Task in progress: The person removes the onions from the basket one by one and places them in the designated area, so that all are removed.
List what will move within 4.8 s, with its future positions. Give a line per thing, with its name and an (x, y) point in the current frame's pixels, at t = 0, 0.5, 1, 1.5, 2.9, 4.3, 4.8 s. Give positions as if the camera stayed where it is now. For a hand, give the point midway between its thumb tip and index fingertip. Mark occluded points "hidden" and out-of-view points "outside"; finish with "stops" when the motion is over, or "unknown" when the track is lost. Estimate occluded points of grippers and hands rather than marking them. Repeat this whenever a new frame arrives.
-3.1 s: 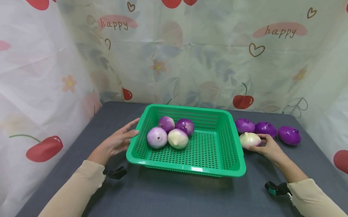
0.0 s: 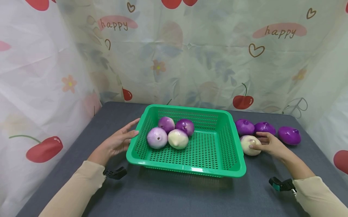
cream onion with a purple tinge: (178, 139) (178, 139) (178, 139) (178, 139) (179, 144) (269, 107) (282, 129)
right hand: (250, 137) (247, 107) (208, 100) (181, 117) (177, 142) (266, 106) (279, 125)

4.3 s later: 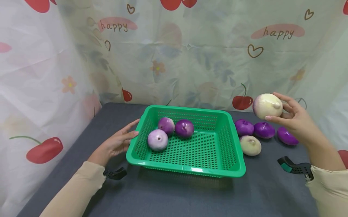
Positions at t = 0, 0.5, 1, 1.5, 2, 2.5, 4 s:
cream onion with a purple tinge: (268, 107) (281, 129) (276, 142) (273, 146) (271, 147) (271, 148) hidden
right hand: (265, 106) (278, 125) (274, 139) (270, 142) (269, 142) (269, 142) (216, 99)

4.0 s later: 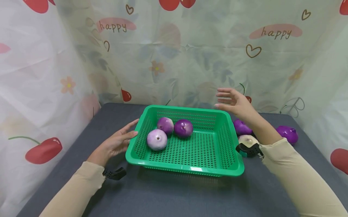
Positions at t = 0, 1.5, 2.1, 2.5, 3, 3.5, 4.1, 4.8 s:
dark purple and white onion: (183, 128) (181, 130) (177, 135) (177, 136) (184, 123) (203, 111) (242, 108) (283, 119)
right hand: (215, 98) (181, 127) (179, 132) (178, 133) (183, 121) (202, 108) (242, 107) (277, 118)

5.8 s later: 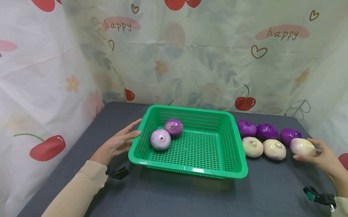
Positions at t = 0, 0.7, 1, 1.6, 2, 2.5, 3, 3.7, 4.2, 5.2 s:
dark purple and white onion: (302, 148) (299, 154) stops
purple and white onion: (173, 127) (173, 127) (173, 127) (173, 127) (173, 127) (173, 127) (173, 127) (173, 127) (173, 127) (173, 136)
right hand: (297, 145) (294, 149) (293, 149) (293, 149) (296, 141) (269, 114) (222, 101) (179, 112) (172, 121) (169, 135)

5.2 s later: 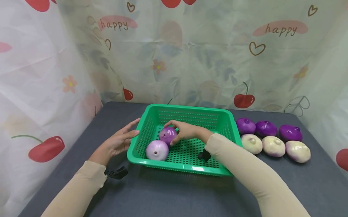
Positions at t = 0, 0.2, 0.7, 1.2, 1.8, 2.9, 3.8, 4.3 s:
purple and white onion: (169, 136) (171, 129) (192, 108) (222, 108) (253, 121) (269, 157) (259, 167) (257, 167)
right hand: (168, 134) (170, 128) (190, 107) (220, 106) (249, 119) (264, 154) (253, 163) (249, 163)

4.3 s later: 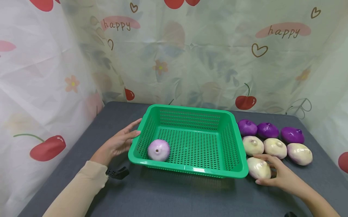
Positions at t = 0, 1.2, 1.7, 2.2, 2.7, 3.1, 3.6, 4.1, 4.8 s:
pale lavender onion: (159, 151) (159, 151) (159, 151) (159, 151) (159, 151) (159, 151) (159, 151) (158, 151) (174, 129)
right hand: (251, 165) (252, 165) (253, 164) (258, 140) (210, 110) (172, 117) (159, 139) (159, 148) (172, 128)

